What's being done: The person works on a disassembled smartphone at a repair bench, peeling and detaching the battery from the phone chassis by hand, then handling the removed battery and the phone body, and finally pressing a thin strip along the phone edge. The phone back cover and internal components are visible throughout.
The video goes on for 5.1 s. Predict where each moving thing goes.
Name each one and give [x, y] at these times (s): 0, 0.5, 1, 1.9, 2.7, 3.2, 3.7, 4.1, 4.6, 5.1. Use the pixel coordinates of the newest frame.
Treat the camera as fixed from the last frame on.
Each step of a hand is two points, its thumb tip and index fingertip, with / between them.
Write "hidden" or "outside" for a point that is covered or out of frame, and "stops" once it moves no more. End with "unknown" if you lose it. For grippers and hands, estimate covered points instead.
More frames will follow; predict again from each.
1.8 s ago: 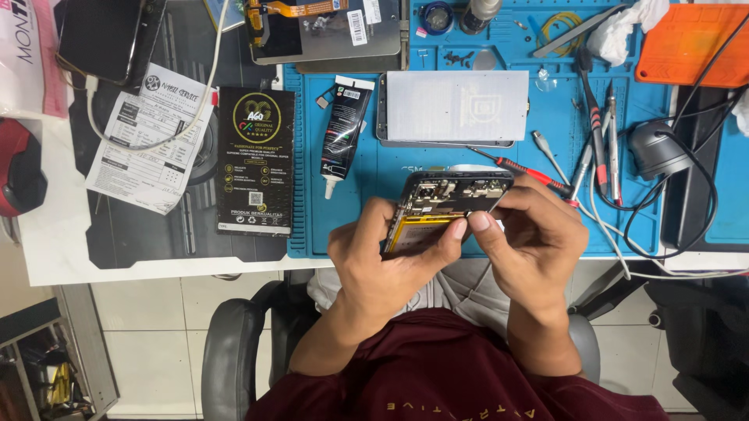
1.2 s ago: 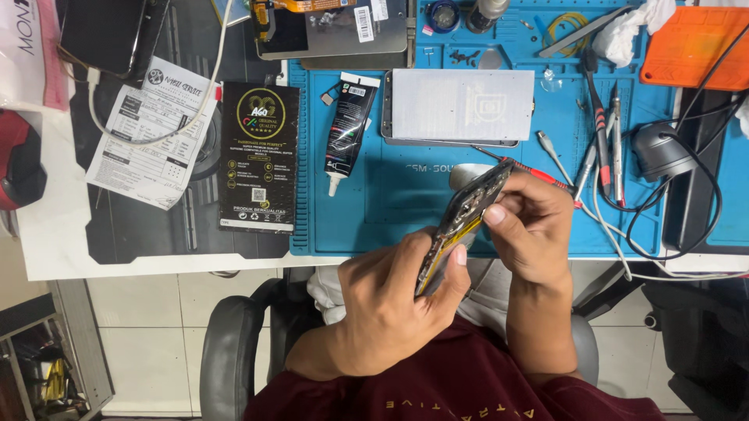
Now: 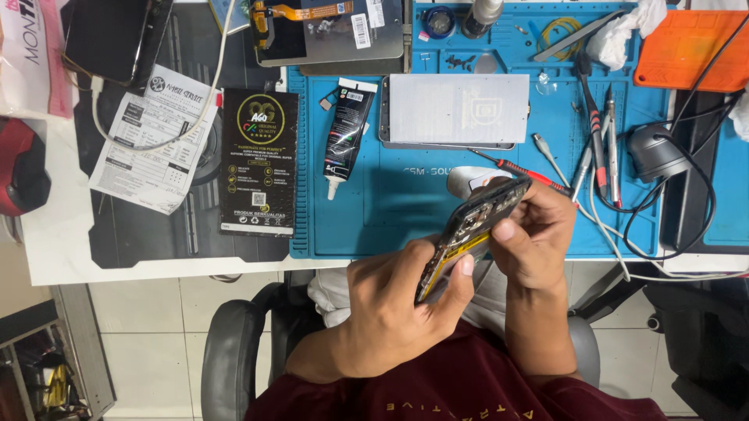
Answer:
smartphone with exposed battery: [470, 236] [450, 196] [469, 277] [542, 258] [564, 255] [557, 250] [672, 158] [645, 154] [614, 162] [622, 168]
left hand: [467, 260]/[439, 257] [459, 245]/[436, 224] [482, 260]/[477, 231] [523, 242]/[535, 234] [552, 238]/[562, 227] [540, 235]/[548, 223] [716, 181]/[659, 106] [680, 179]/[638, 113] [647, 189]/[612, 127] [656, 194]/[623, 134]
right hand: [506, 230]/[496, 192] [463, 259]/[484, 176] [490, 343]/[470, 241] [587, 295]/[524, 266] [609, 284]/[554, 253] [607, 271]/[545, 252] [746, 188]/[641, 180] [710, 177]/[624, 172] [666, 187]/[603, 170] [674, 195]/[608, 175]

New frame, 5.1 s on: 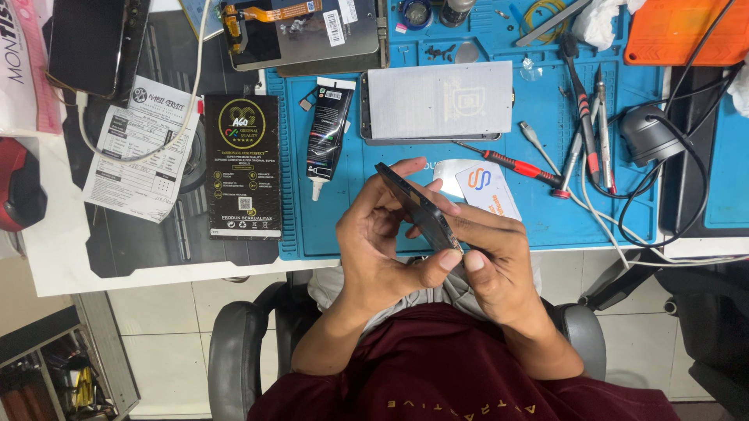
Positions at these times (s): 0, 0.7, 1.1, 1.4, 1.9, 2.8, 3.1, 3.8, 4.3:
smartphone with exposed battery: [425, 215] [422, 232] [423, 235] [415, 232] [414, 234] [413, 234] [410, 234] [409, 229] [397, 247]
left hand: [458, 254]/[424, 169] [440, 260]/[422, 162] [442, 264]/[423, 162] [432, 258]/[413, 164] [429, 260]/[412, 168] [427, 260]/[411, 167] [426, 261]/[408, 172] [424, 254]/[407, 168] [408, 286]/[415, 182]
right hand: [473, 259]/[432, 218] [449, 269]/[430, 234] [449, 273]/[429, 238] [441, 266]/[419, 237] [435, 267]/[418, 238] [437, 265]/[417, 240] [435, 266]/[413, 238] [431, 263]/[413, 232] [415, 284]/[412, 240]

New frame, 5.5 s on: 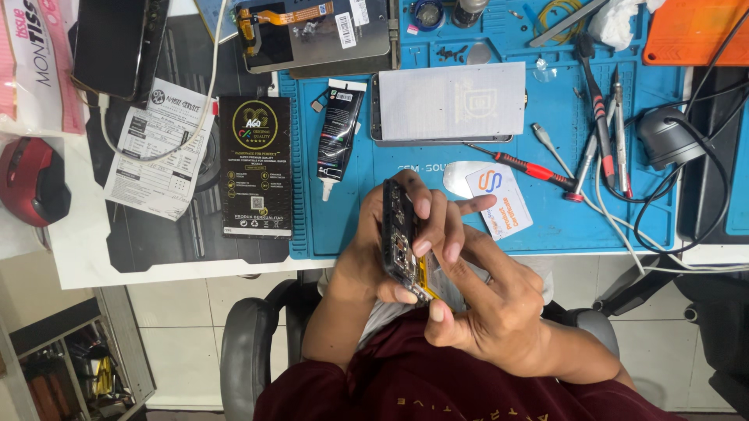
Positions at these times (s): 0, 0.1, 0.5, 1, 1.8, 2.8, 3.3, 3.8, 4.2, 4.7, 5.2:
smartphone with exposed battery: [410, 251] [411, 252] [412, 251] [474, 231] [473, 247] [454, 282] [453, 284] [454, 284] [455, 284] [453, 273] [468, 248]
left hand: [409, 299]/[422, 209] [408, 302]/[424, 209] [411, 299]/[432, 216] [488, 259]/[478, 195] [494, 257]/[478, 204] [442, 322]/[443, 288] [438, 323]/[440, 292] [435, 325]/[438, 292] [435, 326]/[437, 292] [449, 301]/[446, 271] [480, 263]/[464, 240]
right hand: [430, 294]/[443, 247] [430, 293]/[441, 246] [437, 290]/[444, 246] [507, 261]/[495, 237] [510, 257]/[478, 245] [467, 310]/[459, 255] [465, 313]/[456, 257] [464, 313]/[455, 257] [464, 312]/[455, 256] [471, 298]/[456, 246] [494, 263]/[466, 232]

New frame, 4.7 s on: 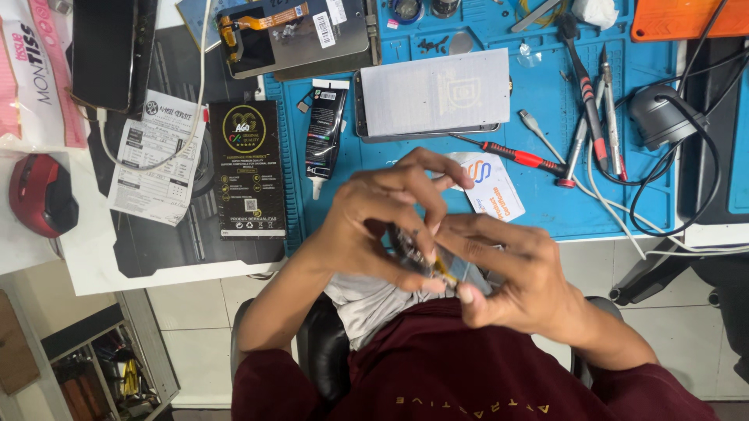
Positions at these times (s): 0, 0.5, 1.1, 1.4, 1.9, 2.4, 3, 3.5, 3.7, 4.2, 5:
smartphone with exposed battery: [435, 260] [452, 234] [444, 212] [440, 197] [438, 219] [441, 234] [436, 246] [445, 250] [448, 247] [466, 239] [458, 231]
left hand: [432, 288]/[426, 257] [461, 248]/[443, 225] [462, 198]/[449, 170] [463, 174]/[439, 159] [362, 161]/[424, 149] [404, 191]/[422, 179] [440, 199]/[425, 193] [443, 210]/[443, 184] [459, 237]/[460, 214] [465, 299]/[488, 289] [425, 193]/[330, 92]
right hand: [455, 284]/[439, 232] [479, 249]/[454, 219] [489, 226]/[433, 232] [487, 209]/[433, 218] [506, 218]/[421, 191] [507, 236]/[428, 201] [506, 254]/[415, 239] [509, 260]/[422, 245] [507, 255]/[436, 237] [525, 263]/[469, 226] [524, 246]/[427, 228]

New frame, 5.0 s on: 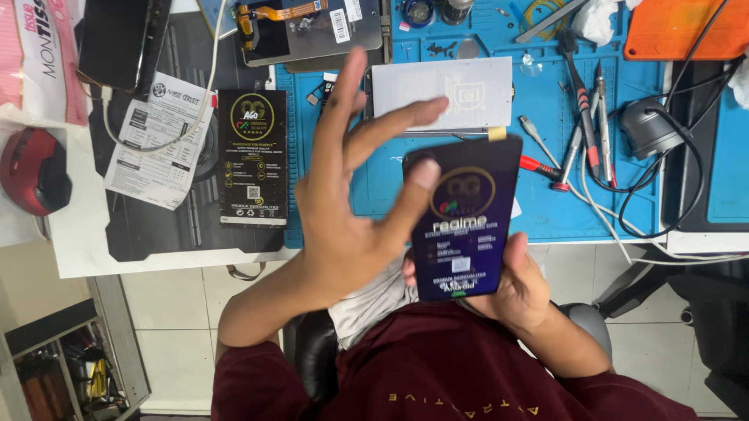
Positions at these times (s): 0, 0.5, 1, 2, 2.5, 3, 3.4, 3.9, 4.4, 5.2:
smartphone with exposed battery: [460, 219] [467, 166] [466, 151] [471, 145] [470, 154] [448, 159] [450, 158] [415, 241] [452, 249] [448, 217]
left hand: [436, 169]/[351, 63] [446, 220]/[376, 102] [462, 255]/[389, 123] [456, 247]/[408, 140] [416, 238]/[403, 155] [446, 263]/[399, 143] [451, 265]/[431, 163] [451, 291]/[380, 172] [388, 213]/[377, 183] [416, 142]/[402, 137]
right hand: [525, 233]/[429, 216] [530, 176]/[446, 156] [527, 168]/[445, 152] [519, 179]/[446, 153] [513, 192]/[445, 158] [445, 232]/[468, 132] [437, 243]/[485, 121] [438, 313]/[437, 169] [511, 295]/[425, 179] [522, 224]/[416, 186]

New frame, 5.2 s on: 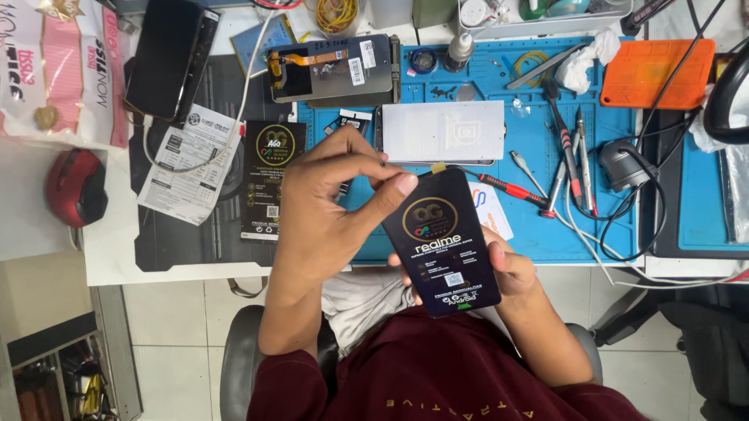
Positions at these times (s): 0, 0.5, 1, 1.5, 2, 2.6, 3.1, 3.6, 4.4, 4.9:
smartphone with exposed battery: [440, 241] [427, 224] [424, 226] [436, 193] [470, 164] [458, 133] [450, 186] [470, 195] [435, 158] [444, 166]
left hand: [414, 181]/[403, 177] [416, 159]/[417, 127] [414, 145]/[411, 118] [445, 171]/[418, 122] [456, 269]/[448, 271] [389, 209]/[386, 168] [414, 212]/[398, 191] [425, 218]/[414, 195] [413, 185]/[398, 145] [419, 190]/[410, 148]
right hand: [501, 249]/[415, 213] [494, 216]/[405, 209] [492, 230]/[398, 208] [494, 200]/[421, 185] [507, 193]/[459, 146] [408, 188]/[572, 161] [439, 234]/[553, 172] [469, 220]/[500, 190] [458, 194]/[481, 141] [471, 186]/[474, 170]

